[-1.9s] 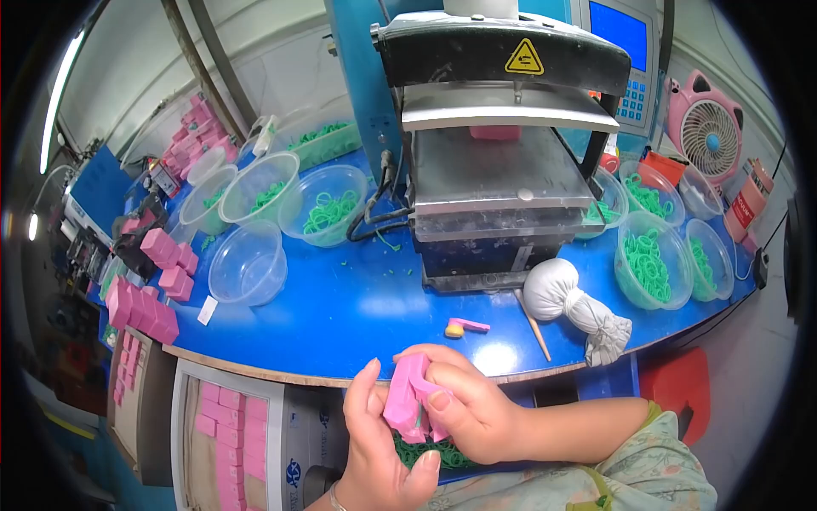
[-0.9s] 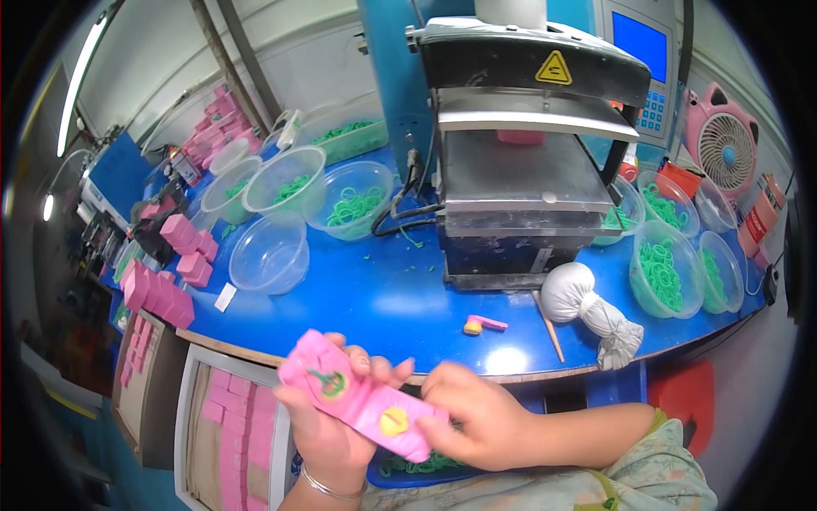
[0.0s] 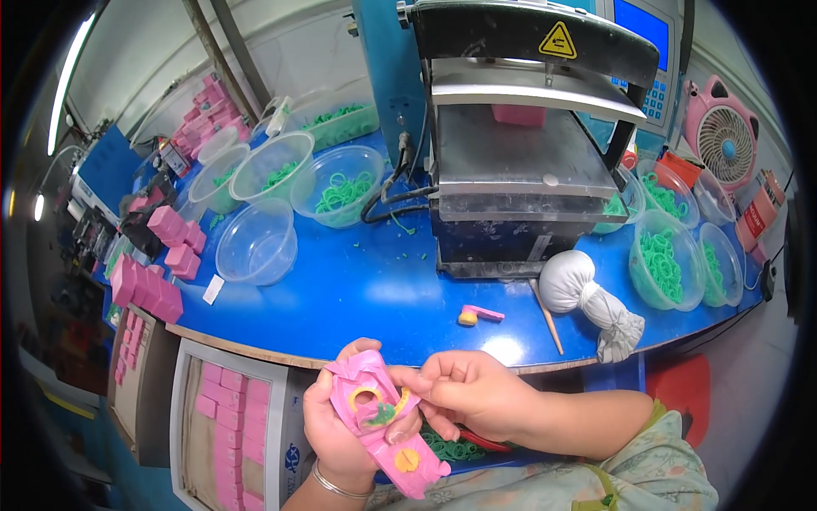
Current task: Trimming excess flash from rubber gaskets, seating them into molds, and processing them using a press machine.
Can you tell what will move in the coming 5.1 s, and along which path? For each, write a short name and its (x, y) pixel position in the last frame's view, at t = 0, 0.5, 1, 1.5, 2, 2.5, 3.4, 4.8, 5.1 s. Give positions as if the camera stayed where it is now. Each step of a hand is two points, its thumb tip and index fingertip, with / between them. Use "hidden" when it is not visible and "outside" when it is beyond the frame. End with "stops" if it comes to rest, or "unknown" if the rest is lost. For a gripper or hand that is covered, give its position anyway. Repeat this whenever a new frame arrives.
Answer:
pink rubber mold: (383, 423) (371, 409) (359, 314) stops
red-handled cutters: (483, 441) (483, 441) (483, 441) (459, 430) (445, 423) (443, 421) (447, 417) (459, 416) (455, 416)
green rubber gasket ring: (383, 414) (411, 388) (439, 360) (349, 413) (382, 426) (396, 429) (435, 436) (446, 439) (442, 436)
left hand: (321, 370)/(370, 356) (354, 433)/(347, 367) (384, 347)/(320, 298) (369, 411)/(358, 393) (389, 424)/(398, 423) (406, 432)/(414, 436) (429, 441)/(430, 412) (448, 460)/(444, 421) (429, 444)/(441, 423)
right hand: (420, 396)/(421, 396) (408, 456)/(400, 439) (421, 382)/(430, 362) (412, 432)/(433, 424) (474, 436)/(487, 429) (454, 439)/(477, 435) (444, 450)/(446, 426) (461, 443)/(461, 435) (455, 450)/(461, 440)

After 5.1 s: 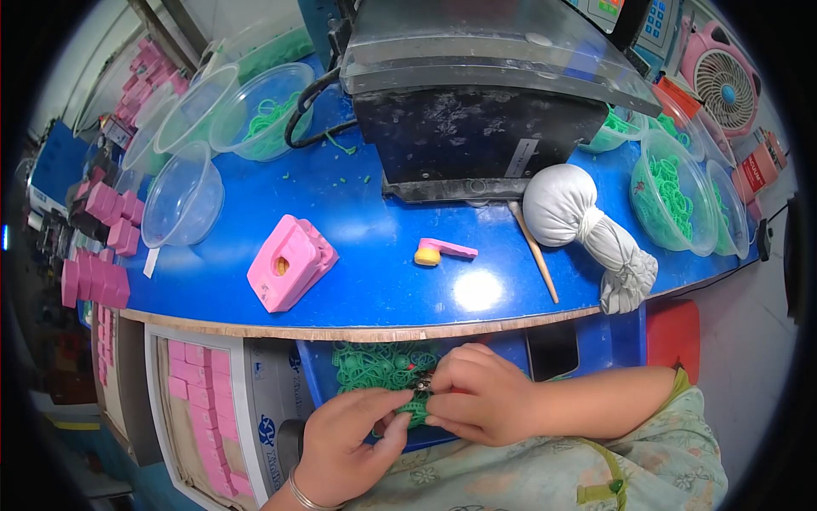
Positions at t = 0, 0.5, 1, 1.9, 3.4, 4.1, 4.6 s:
pink rubber mold: (291, 263) (291, 263) (291, 263) (289, 261) (410, 434) (398, 407) (425, 445)
red-handled cutters: (428, 381) (427, 383) (473, 393) stops
pink and yellow mold insert: (442, 250) (442, 250) (442, 250) (442, 250) (442, 250) (405, 409) (411, 418)
green rubber gasket ring: (414, 409) (412, 408) (675, 270) hidden hidden hidden hidden
right hand: (431, 424)/(437, 413) (432, 414)/(433, 400) (670, 277)/(686, 267) (704, 207)/(711, 202) (426, 428)/(413, 385) (443, 424)/(418, 404) (403, 457)/(441, 412)

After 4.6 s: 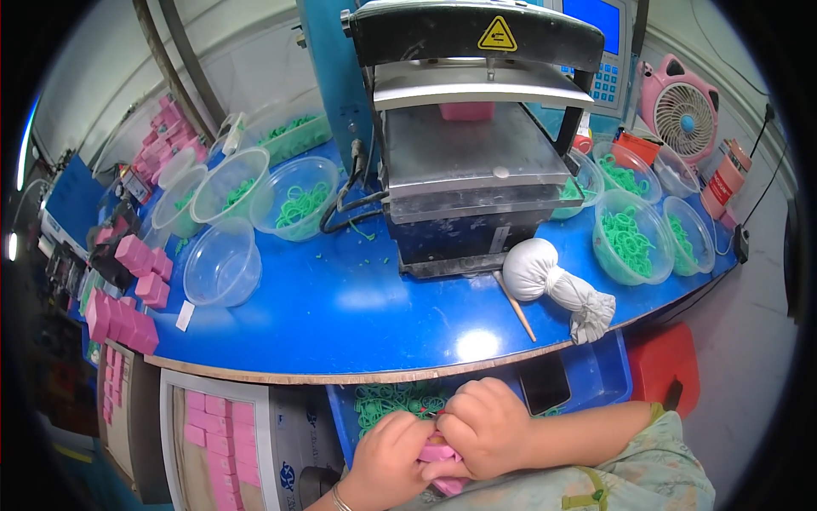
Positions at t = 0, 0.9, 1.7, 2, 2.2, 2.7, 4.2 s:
pink rubber mold: (442, 465) (437, 435) (429, 422) (436, 425) (436, 432) (441, 444) hidden
pink rubber mold: (467, 111) (467, 111) (467, 111) (467, 111) (467, 111) (467, 111) (344, 359)
clear plastic plate: (475, 155) (475, 155) (475, 155) (475, 155) (475, 155) (475, 155) (404, 424)
left hand: (446, 453)/(438, 432) (434, 429)/(421, 414) (422, 427)/(418, 395) (437, 446)/(422, 398) (446, 455)/(428, 405) (430, 469)/(439, 425) (369, 395)/(329, 324)
right hand: (425, 469)/(454, 432) (439, 435)/(437, 409) (451, 451)/(443, 411) (438, 450)/(458, 421) (446, 446)/(468, 413) (439, 467)/(445, 426) (455, 471)/(410, 434)

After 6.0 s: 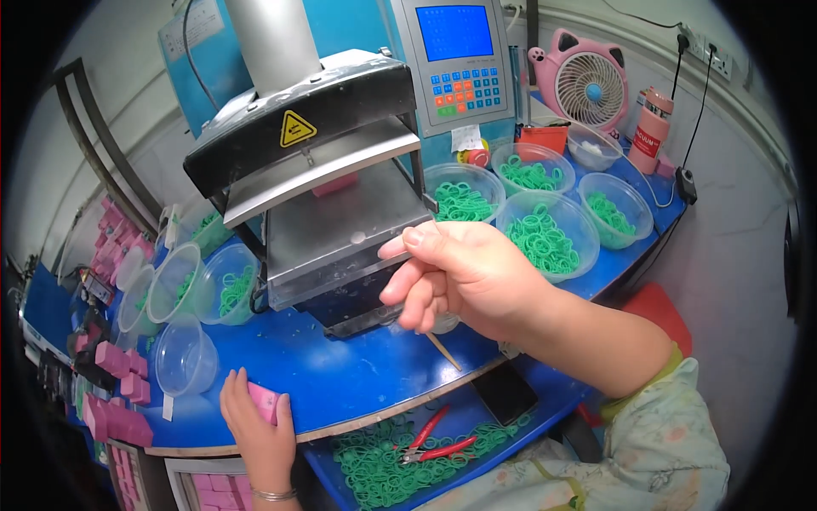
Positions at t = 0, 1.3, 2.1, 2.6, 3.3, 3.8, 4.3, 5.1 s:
pink rubber mold: (262, 402) (260, 417) outside outside hidden hidden hidden hidden
pink rubber mold: hidden hidden outside outside (348, 463) (346, 483) (330, 477) (339, 472)
pink and yellow mold insert: hidden hidden hidden hidden hidden (368, 477) (385, 403) (385, 382)
clear plastic plate: (347, 227) (331, 250) (347, 226) stops
left hand: (282, 404)/(240, 373) (277, 426)/(213, 394) outside outside (392, 473)/(358, 445) (374, 484)/(348, 477) (322, 485)/(308, 473) (327, 479)/(323, 462)
right hand: (418, 227)/(390, 249) (383, 214)/(401, 262) (448, 178)/(460, 221) (439, 186)/(455, 237) (365, 495)/(379, 458) (380, 474)/(390, 475) (394, 390)/(406, 391) (404, 427)/(392, 399)

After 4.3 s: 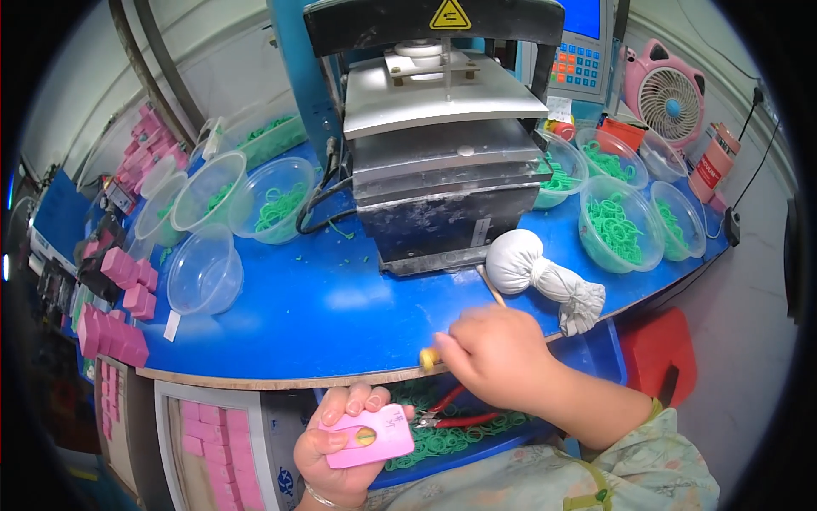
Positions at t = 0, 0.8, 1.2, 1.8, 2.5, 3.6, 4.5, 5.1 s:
pink rubber mold: (366, 437) (376, 432) (412, 453) (438, 430) (429, 435) (387, 453) (384, 447) (313, 342)
pink and yellow mold insert: (431, 358) (441, 334) stops
green rubber gasket ring: hidden hidden hidden hidden hidden (393, 451) (418, 431) (434, 418)
left hand: (344, 442)/(330, 426) (349, 435)/(350, 415) (433, 494)/(398, 384) (483, 494)/(401, 398) (429, 450)/(398, 394) (324, 417)/(366, 402) (344, 438)/(372, 408) (327, 347)/(286, 318)
right hand: (445, 345)/(456, 348) (446, 388)/(444, 354) (450, 434)/(414, 410) (422, 451)/(423, 437) (455, 434)/(433, 427) (416, 458)/(399, 433) (412, 481)/(398, 465) (429, 432)/(422, 412)

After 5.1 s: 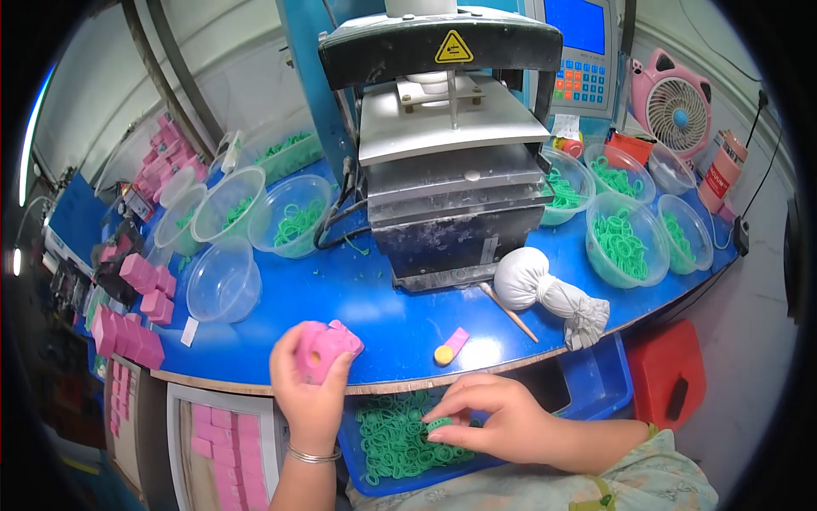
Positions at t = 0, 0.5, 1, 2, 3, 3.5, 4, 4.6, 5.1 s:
pink rubber mold: (327, 350) (328, 351) (328, 351) (328, 351) (328, 351) (328, 351) (328, 351) (326, 351) (418, 430)
red-handled cutters: hidden hidden hidden (433, 424) (433, 428) (457, 421) (457, 421) (457, 421) hidden
green rubber gasket ring: (440, 425) (422, 435) (418, 439) (423, 448) (420, 448) (644, 271) (647, 227) hidden hidden
left hand: (341, 356)/(302, 327) (434, 442)/(418, 422) (436, 454)/(421, 419) (405, 449)/(416, 429) (421, 460)/(409, 432) (368, 447)/(346, 411) (338, 421)/(325, 396) (344, 369)/(299, 328) (423, 451)/(401, 411)
right hand: (435, 439)/(429, 420) (430, 431)/(419, 425) (437, 434)/(436, 431) (435, 459)/(439, 446) (443, 450)/(439, 436) (625, 282)/(639, 275) (658, 242)/(663, 240) (644, 266)/(638, 241) (474, 475)/(459, 444)

